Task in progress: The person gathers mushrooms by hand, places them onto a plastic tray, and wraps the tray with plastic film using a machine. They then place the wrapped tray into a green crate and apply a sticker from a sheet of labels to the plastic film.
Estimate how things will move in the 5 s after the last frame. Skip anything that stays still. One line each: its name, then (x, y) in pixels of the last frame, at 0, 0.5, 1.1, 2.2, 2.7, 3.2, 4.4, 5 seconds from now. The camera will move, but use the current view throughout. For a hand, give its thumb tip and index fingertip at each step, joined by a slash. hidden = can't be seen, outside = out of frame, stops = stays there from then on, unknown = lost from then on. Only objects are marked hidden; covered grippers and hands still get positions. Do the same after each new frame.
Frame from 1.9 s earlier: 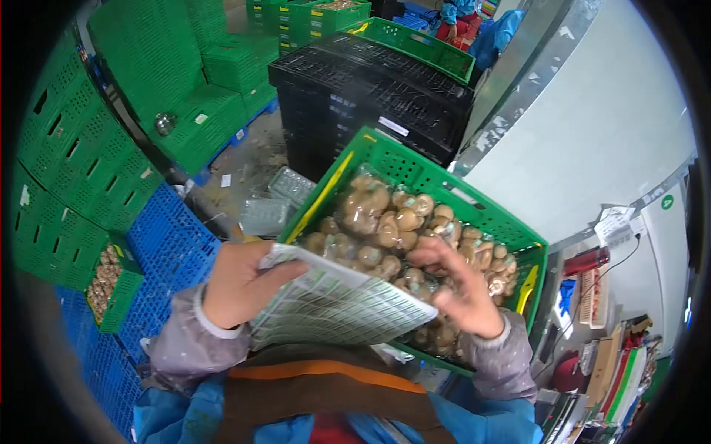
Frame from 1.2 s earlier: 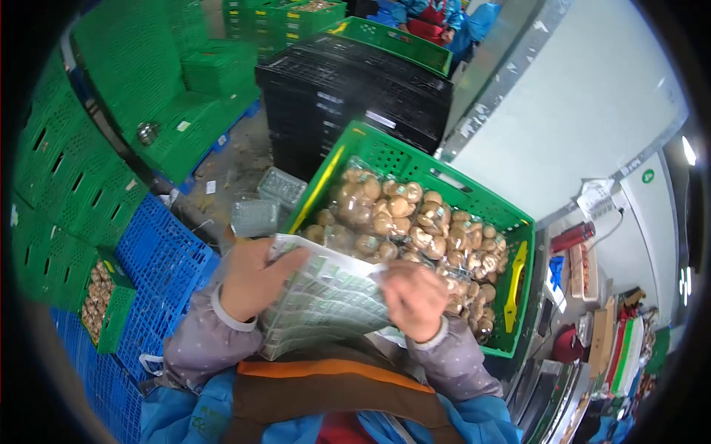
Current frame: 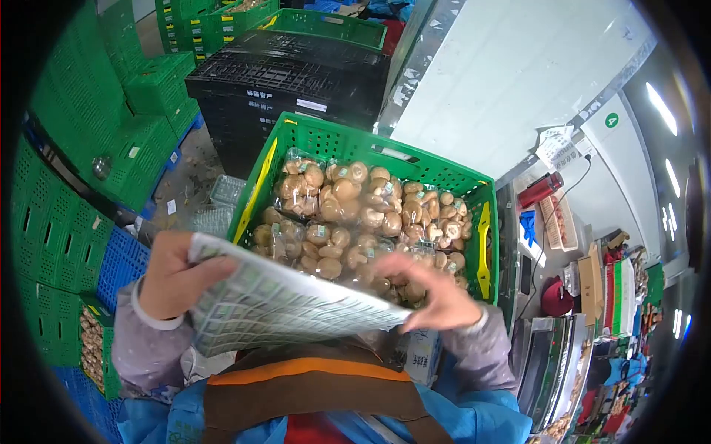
sheet of green and white labels: (283, 305) (541, 271) stops
clear plastic tray of brown mushrooms: hidden hidden hidden outside outside (561, 437) (578, 371) (581, 374)
left hand: (230, 265)/(232, 264) (326, 270)/(326, 235) (331, 278)/(331, 271) outside outside/(543, 427) (557, 435)/(568, 420) (579, 371)/(581, 363) (578, 370)/(584, 369)
right hand: (397, 326)/(385, 266) (526, 312)/(522, 310) (460, 359)/(457, 358) outside outside outside (585, 374)/(583, 370) (580, 375)/(583, 371)

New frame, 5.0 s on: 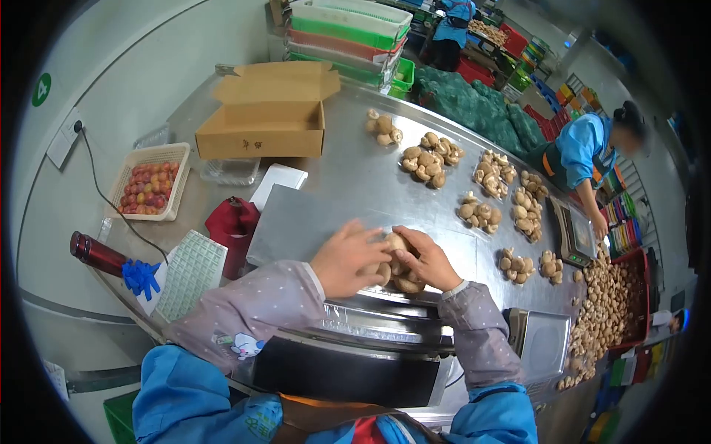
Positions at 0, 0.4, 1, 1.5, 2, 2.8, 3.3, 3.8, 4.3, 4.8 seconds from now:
clear plastic tray of brown mushrooms: (394, 264) (389, 264) (375, 264) (379, 261) (378, 264) (377, 265) (388, 265) (400, 277) (400, 277) (393, 274)
clear plastic wrapping film: (361, 321) (361, 321) (361, 321) (361, 321) (361, 321) (361, 321) (361, 321) (362, 315) (390, 320) (392, 268)
left hand: (377, 279)/(387, 255) (396, 258)/(391, 220) (381, 227)/(385, 211) (373, 256)/(383, 234) (363, 289)/(381, 231) (357, 286)/(384, 231) (374, 290)/(388, 226) (281, 301)/(314, 297) (284, 302)/(306, 305) (371, 235)/(368, 236)
right hand: (400, 252)/(399, 228) (412, 302)/(418, 276) (391, 279)/(399, 228) (388, 278)/(395, 237) (383, 281)/(392, 241) (387, 285)/(395, 238) (401, 284)/(406, 244) (468, 338)/(457, 331) (528, 327)/(525, 333) (429, 252)/(424, 260)

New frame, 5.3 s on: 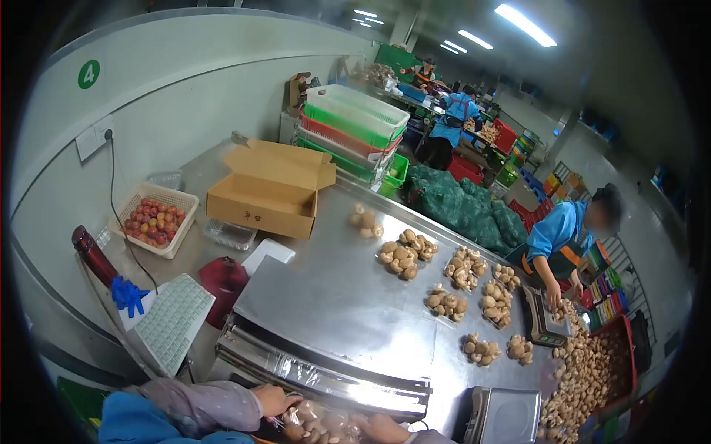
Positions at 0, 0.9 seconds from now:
clear plastic wrapping film: (322, 420) (315, 432)
left hand: (301, 400)/(278, 405) (274, 407)/(267, 415)
right hand: (354, 428)/(355, 415) (386, 431)/(383, 442)

